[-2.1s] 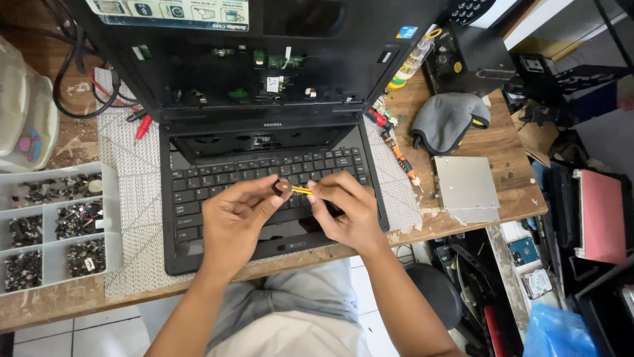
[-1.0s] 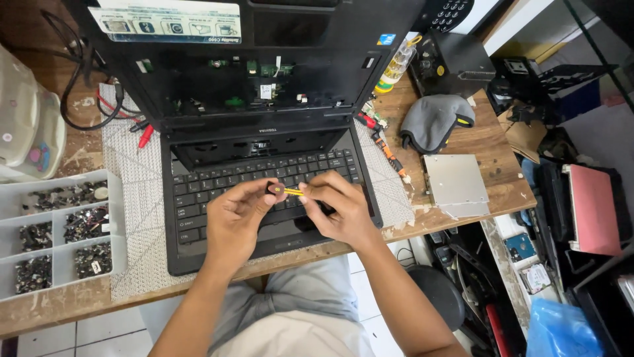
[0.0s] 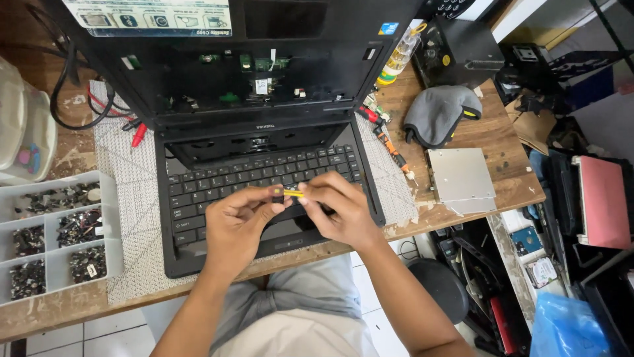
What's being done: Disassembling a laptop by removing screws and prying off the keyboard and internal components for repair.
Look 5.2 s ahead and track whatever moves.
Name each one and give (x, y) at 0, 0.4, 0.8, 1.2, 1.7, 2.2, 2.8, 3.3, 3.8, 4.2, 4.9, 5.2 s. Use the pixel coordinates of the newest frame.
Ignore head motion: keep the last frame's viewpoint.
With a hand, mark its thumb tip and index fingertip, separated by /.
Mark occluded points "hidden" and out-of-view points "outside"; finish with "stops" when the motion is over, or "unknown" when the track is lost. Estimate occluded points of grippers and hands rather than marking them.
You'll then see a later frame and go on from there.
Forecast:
yellow and red toothbrush: (301, 194) (300, 197) (300, 191) (298, 200) (299, 201) (303, 196) (315, 193) (296, 203) (297, 193) (311, 186) stops
small black keycap: (278, 197) (272, 194) (273, 190) (276, 194) (269, 195) (277, 198) (268, 194) (265, 195) (267, 192) (271, 189) (263, 186) (263, 186)
left hand: (284, 205)/(279, 189) (279, 202)/(272, 186) (278, 201)/(272, 185) (282, 202)/(276, 186) (275, 203)/(269, 187) (283, 206)/(278, 191) (274, 202)/(269, 183) (273, 202)/(265, 189) (274, 198)/(268, 187) (276, 195)/(274, 184) (262, 190)/(263, 189) (262, 190)/(262, 191)
right hand: (304, 194)/(297, 194) (302, 196)/(293, 196) (304, 192)/(295, 193) (302, 197)/(292, 200) (302, 198)/(297, 201) (309, 194)/(304, 196) (313, 192)/(314, 195) (294, 202)/(292, 205) (294, 190)/(291, 195) (310, 185)/(316, 190) stops

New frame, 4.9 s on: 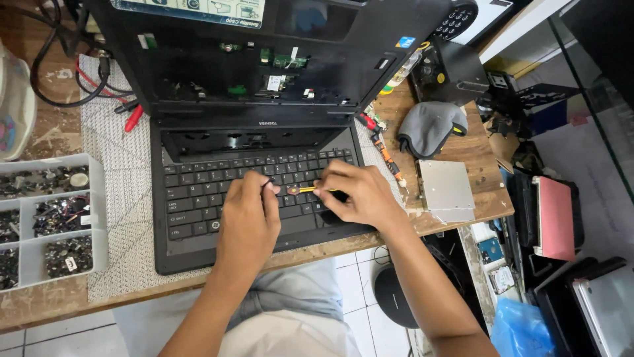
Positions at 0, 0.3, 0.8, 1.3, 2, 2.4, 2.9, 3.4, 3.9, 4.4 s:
yellow and red toothbrush: (315, 188) (314, 188) (315, 189) (319, 184) (319, 188) (317, 191) (315, 185) (333, 161) (335, 162) (351, 170)
small black keycap: (267, 183) (267, 183) (268, 182) (269, 184) (267, 182) (268, 182) (267, 183) (278, 184) (289, 186) (300, 188)
left hand: (266, 187)/(267, 186) (266, 187)/(266, 188) (265, 186)/(269, 191) (267, 186)/(269, 190) (267, 187)/(270, 188) (266, 186)/(269, 187) (268, 187)/(269, 187) (289, 199)/(296, 192) (287, 197)/(293, 194) (291, 193)/(293, 187)
right hand: (315, 191)/(323, 197) (315, 189)/(321, 196) (315, 192)/(321, 197) (320, 185)/(323, 191) (321, 188)/(327, 197) (318, 192)/(325, 200) (317, 186)/(320, 194) (335, 163)/(336, 164) (337, 168)/(336, 165) (303, 196)/(300, 182)

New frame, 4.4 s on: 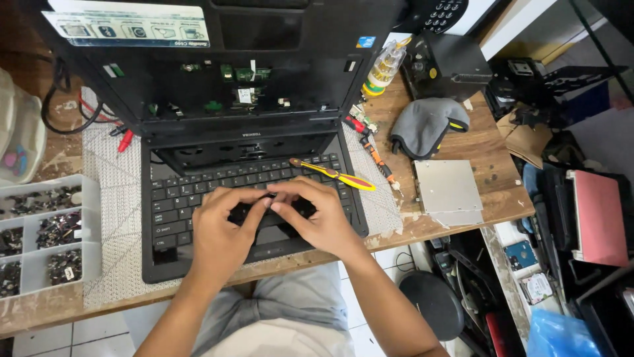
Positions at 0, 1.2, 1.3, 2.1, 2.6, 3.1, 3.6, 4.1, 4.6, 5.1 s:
small black keycap: (270, 196) (283, 187) (282, 187) (259, 199) (265, 194) (268, 197) hidden hidden hidden hidden
left hand: (265, 201)/(265, 196) (260, 208)/(254, 181) (257, 205)/(249, 181) (249, 201)/(239, 186) (246, 199)/(235, 185) (244, 196)/(247, 195) stops
right hand: (272, 205)/(266, 190) (290, 186)/(289, 179) (288, 188)/(288, 181) (269, 210)/(255, 190) (274, 201)/(263, 186) (270, 207)/(266, 192) (274, 216)/(270, 205) (271, 221)/(268, 206) (276, 219)/(267, 203) (277, 223)/(268, 206)

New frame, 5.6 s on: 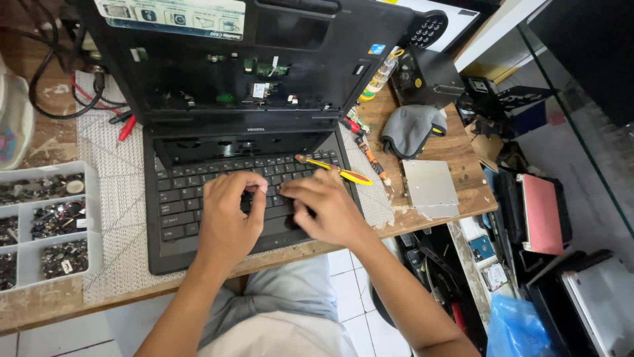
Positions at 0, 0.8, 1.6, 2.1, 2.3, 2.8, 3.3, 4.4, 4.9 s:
left hand: (261, 190)/(265, 189) (290, 193)/(284, 185) (295, 193)/(286, 178) (296, 190)/(288, 180) (298, 193)/(288, 181) (280, 194)/(282, 176) (285, 194)/(283, 177) (284, 199)/(277, 182) (282, 203)/(274, 184)
right hand: (296, 203)/(281, 195) (309, 182)/(300, 179) (308, 183)/(301, 179) (309, 182)/(301, 179) (309, 182)/(301, 179) (301, 189)/(298, 179) (301, 186)/(299, 184) (295, 186)/(296, 183) (304, 189)/(298, 196)

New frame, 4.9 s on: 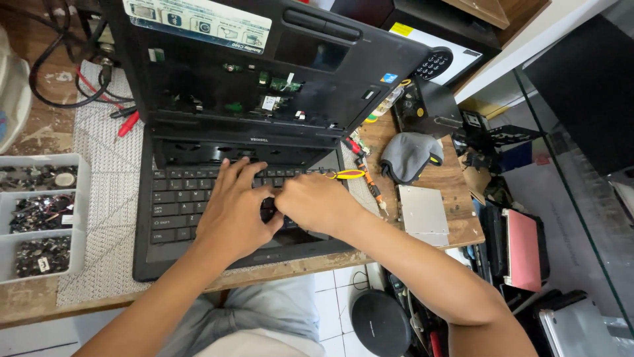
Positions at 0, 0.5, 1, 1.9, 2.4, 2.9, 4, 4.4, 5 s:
left hand: (279, 218)/(273, 198) (282, 217)/(272, 198) (280, 216)/(273, 199) (281, 213)/(278, 195) (286, 210)/(278, 195) (282, 210)/(283, 195) (284, 212)/(279, 199) (282, 207)/(273, 199) (266, 201)/(258, 204)
right hand: (302, 206)/(295, 213) (297, 213)/(295, 209) (290, 203)/(287, 207) (301, 202)/(297, 202) (301, 201)/(301, 206) (298, 212)/(291, 197) (300, 203)/(294, 197) (302, 204)/(296, 203) (285, 199)/(290, 208)

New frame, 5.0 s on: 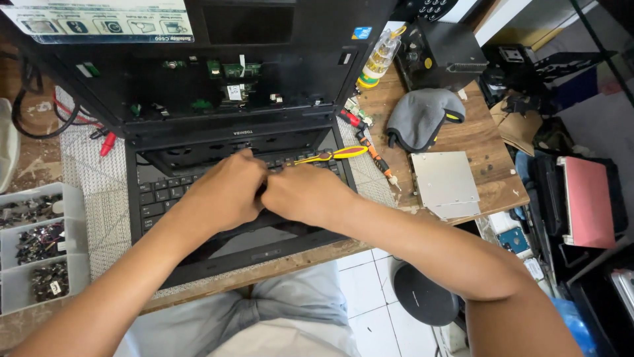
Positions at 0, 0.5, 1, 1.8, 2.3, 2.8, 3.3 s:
left hand: (259, 193)/(249, 198) (256, 200)/(260, 200) (261, 203)/(270, 191) (273, 204)/(267, 193) (273, 200)/(270, 190) (274, 203)/(272, 189) (273, 191)/(275, 170)
right hand: (276, 188)/(284, 197) (263, 190)/(273, 200) (280, 195)/(277, 198) (291, 191)/(292, 195) (287, 194)/(295, 194) (294, 183)/(290, 190) (291, 174)/(287, 169)

